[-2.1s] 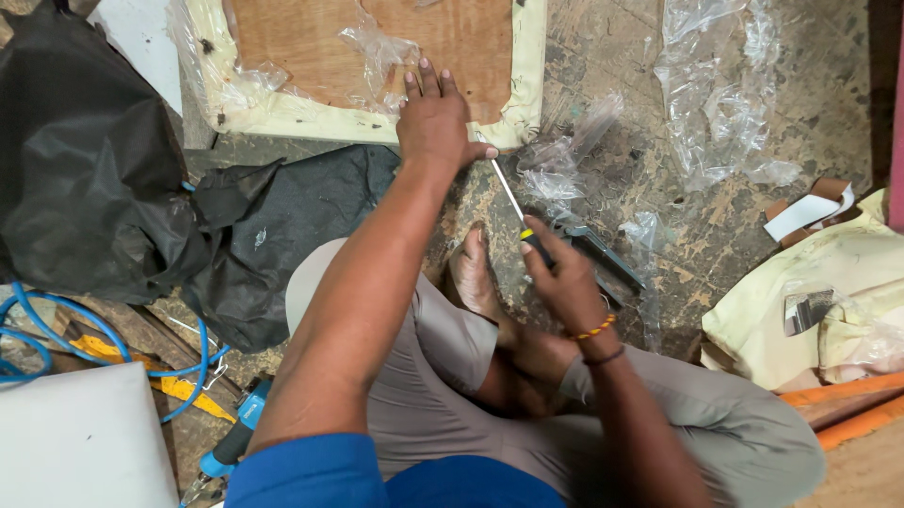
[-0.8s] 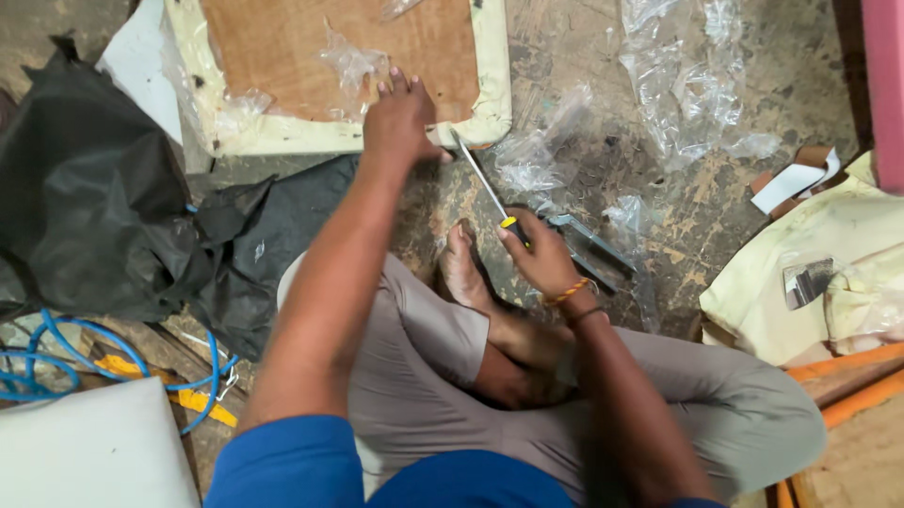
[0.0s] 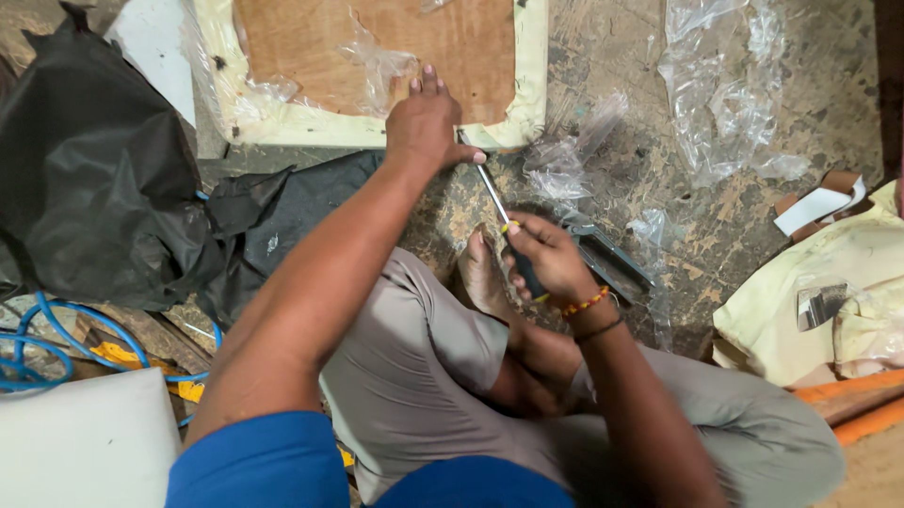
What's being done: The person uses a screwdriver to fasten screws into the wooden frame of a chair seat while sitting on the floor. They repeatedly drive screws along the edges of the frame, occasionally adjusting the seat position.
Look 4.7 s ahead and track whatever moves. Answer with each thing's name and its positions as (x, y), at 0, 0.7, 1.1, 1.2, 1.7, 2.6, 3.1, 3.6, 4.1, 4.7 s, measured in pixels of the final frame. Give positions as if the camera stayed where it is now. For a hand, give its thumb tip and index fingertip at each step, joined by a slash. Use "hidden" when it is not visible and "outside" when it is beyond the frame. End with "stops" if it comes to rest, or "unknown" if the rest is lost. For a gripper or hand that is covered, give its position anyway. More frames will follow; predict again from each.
screwdriver with black and yellow handle: (504, 220) (484, 214) (485, 216) (483, 216) (491, 209) (515, 162) (466, 215) (453, 209) (452, 212) (451, 204)
plywood chair seat with cream upholstered edge: (370, 56) (373, 38) (374, 43) (379, 48) (370, 36) (371, 19) (376, 29) (380, 37) (387, 55) (380, 40)
left hand: (478, 164)/(438, 80) (444, 153)/(429, 100) (451, 158)/(429, 76) (451, 159)/(430, 82) (450, 154)/(426, 68) (459, 133)/(434, 78) (386, 112)/(358, 47) (437, 143)/(376, 61) (438, 145)/(381, 65) (439, 139)/(378, 58)
right hand: (513, 233)/(502, 222) (493, 229)/(482, 215) (495, 226)/(478, 221) (494, 226)/(476, 224) (492, 225)/(489, 204) (527, 194)/(525, 164) (471, 238)/(465, 209) (459, 227)/(452, 202) (457, 233)/(453, 209) (453, 221)/(453, 195)

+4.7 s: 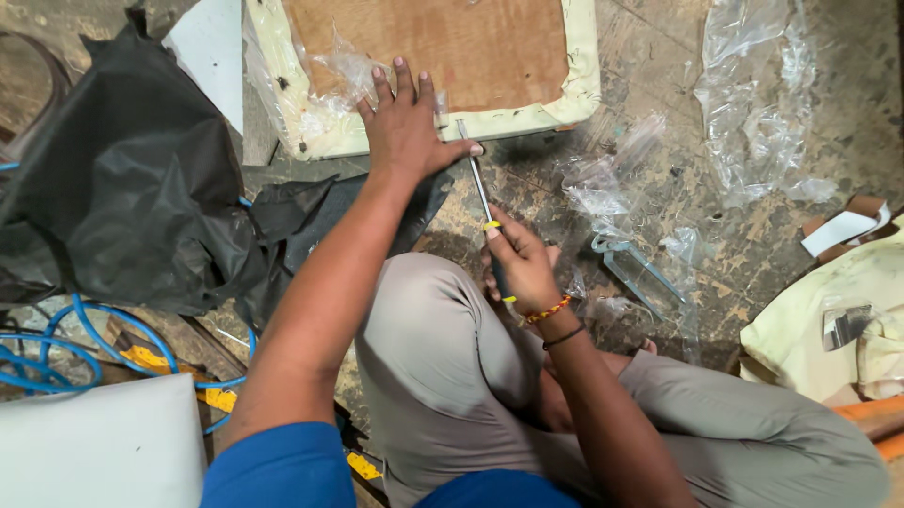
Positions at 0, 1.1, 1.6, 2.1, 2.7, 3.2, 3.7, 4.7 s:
screwdriver with black and yellow handle: (487, 216) (510, 172) (556, 259) (556, 267) (551, 254) (556, 162) (514, 132) (524, 203)
plywood chair seat with cream upholstered edge: (427, 56) (412, 44) (475, 31) (478, 19) outside outside outside outside
left hand: (478, 153)/(421, 74) (475, 141)/(414, 68) (528, 236)/(538, 238) (523, 214)/(534, 210) (537, 181)/(544, 174) (516, 95)/(515, 85) (460, 110)/(465, 100) (500, 143)/(436, 51)
right hand: (491, 233)/(488, 208) (523, 215)/(514, 176) (547, 294)/(555, 257) (548, 309)/(561, 267) (551, 281)/(554, 248) (542, 210)/(555, 163) (522, 181)/(514, 126) (527, 238)/(532, 203)

